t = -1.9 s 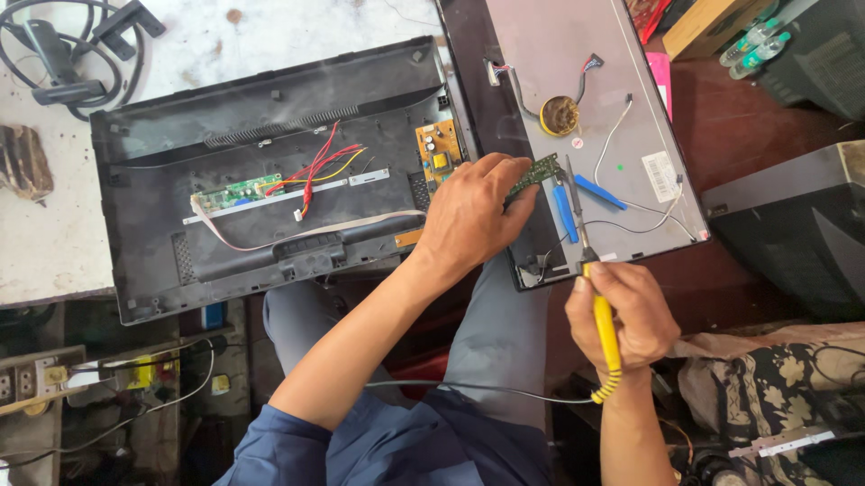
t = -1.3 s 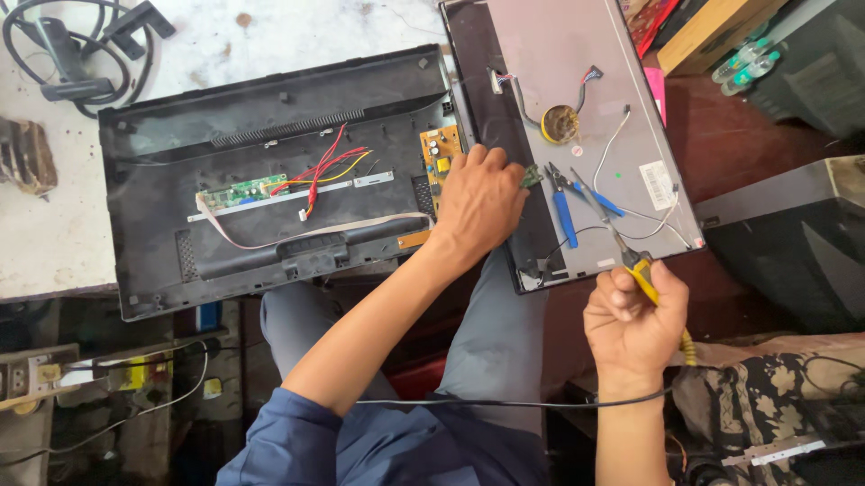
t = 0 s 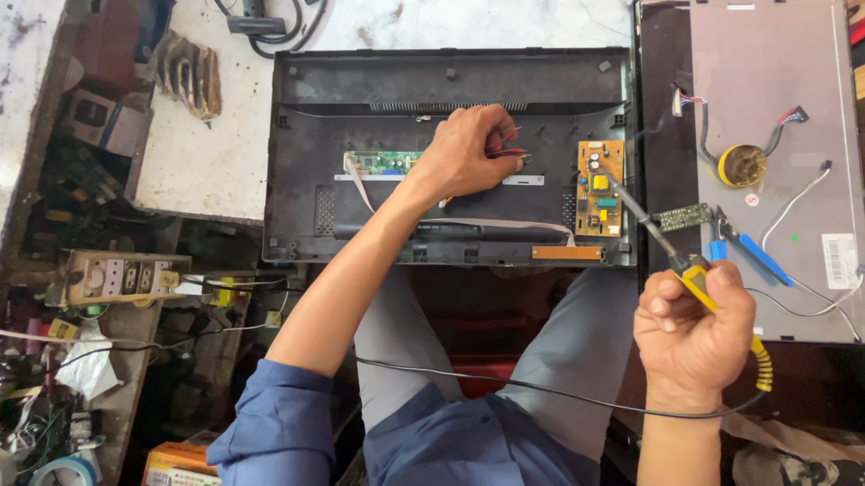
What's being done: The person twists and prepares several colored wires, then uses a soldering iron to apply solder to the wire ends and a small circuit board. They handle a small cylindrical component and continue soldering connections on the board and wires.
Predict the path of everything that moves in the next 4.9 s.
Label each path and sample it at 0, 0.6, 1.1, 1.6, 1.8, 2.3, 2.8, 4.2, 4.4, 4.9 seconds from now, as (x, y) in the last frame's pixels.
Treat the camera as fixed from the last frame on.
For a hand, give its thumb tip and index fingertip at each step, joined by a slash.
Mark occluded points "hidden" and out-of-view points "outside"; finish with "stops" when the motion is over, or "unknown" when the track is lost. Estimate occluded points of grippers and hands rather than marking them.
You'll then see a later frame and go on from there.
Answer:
yellow soldering iron: (692, 275) (657, 262) (642, 259) (585, 251) (579, 247) (577, 249) (576, 248) (623, 265) (744, 310) (800, 355)
left hand: (516, 161)/(503, 141) (515, 145)/(504, 149) (512, 148)/(514, 142) (514, 145)/(511, 145) (514, 149)/(509, 147) (514, 152)/(508, 147) (517, 150)/(506, 147) (513, 147)/(513, 132) (509, 149)/(532, 103) (681, 230)/(678, 214)
right hand: (720, 277)/(708, 298) (683, 261)/(670, 268) (666, 257)/(653, 263) (580, 252)/(589, 240) (574, 246)/(584, 236) (571, 249)/(583, 237) (569, 248)/(581, 236) (629, 271)/(636, 263) (760, 310)/(756, 305) (809, 361)/(811, 360)

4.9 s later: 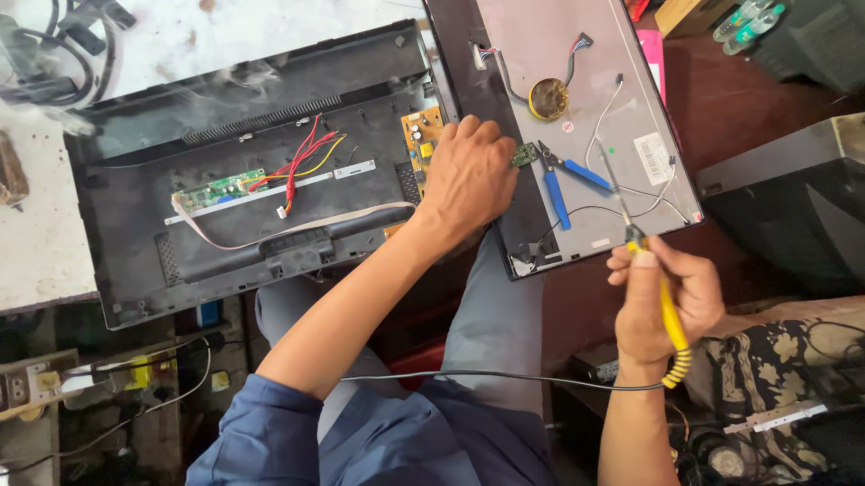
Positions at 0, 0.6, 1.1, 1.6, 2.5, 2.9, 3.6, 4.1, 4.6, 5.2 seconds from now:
yellow soldering iron: (638, 248) (589, 252) (588, 254) (573, 259) (605, 260) (585, 266) (577, 269) (644, 258) (652, 238) (540, 220)
small green circuit board: (522, 155) (531, 156) (534, 157) (534, 156) (541, 154) (541, 153) (541, 154) (530, 148) (535, 154) (535, 154)
bunch of red and yellow wires: (305, 159) (305, 159) (305, 159) (305, 159) (305, 159) (305, 159) (305, 159) (305, 159) (305, 159) (333, 149)
left hand: (515, 170)/(507, 157) (522, 173)/(517, 152) (525, 177)/(519, 156) (527, 177)/(516, 164) (533, 180)/(525, 160) (535, 182)/(525, 167) (538, 183)/(525, 167) (529, 168)/(516, 156) (349, 149)/(338, 118) (329, 155)/(324, 147)
right hand: (644, 251)/(648, 249) (587, 257)/(598, 247) (586, 260)/(598, 249) (564, 262)/(576, 255) (617, 265)/(619, 258) (583, 268)/(595, 265) (571, 271)/(583, 264) (667, 253)/(644, 266) (667, 233)/(655, 264) (562, 213)/(557, 235)

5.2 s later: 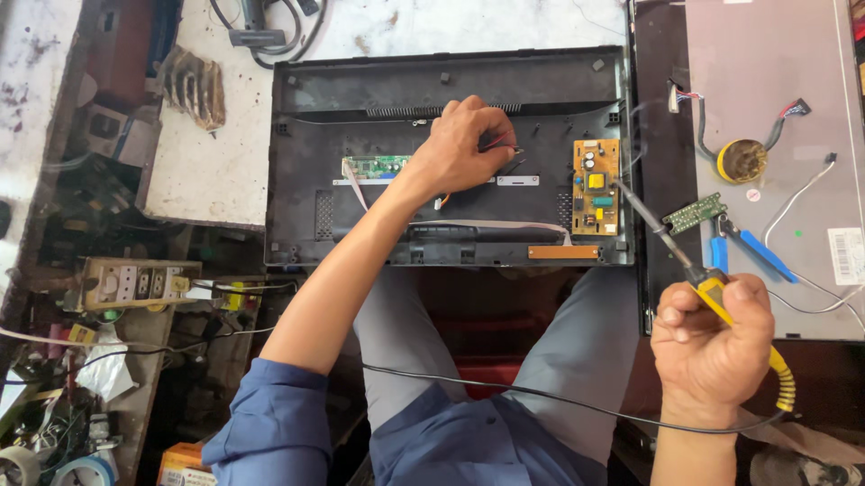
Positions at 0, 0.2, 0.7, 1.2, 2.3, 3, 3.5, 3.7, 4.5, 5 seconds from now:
yellow soldering iron: (708, 288) (684, 280) (631, 259) (622, 253) (589, 237) (591, 239) (591, 240) (591, 240) (580, 240) (584, 239)
right hand: (739, 290)/(725, 309) (716, 277)/(701, 293) (653, 259)/(646, 262) (639, 251)/(638, 247) (587, 241)/(593, 229) (592, 240)/(595, 230) (593, 241)/(597, 231) (593, 242)/(597, 232) (577, 243)/(584, 231) (581, 243)/(587, 231)

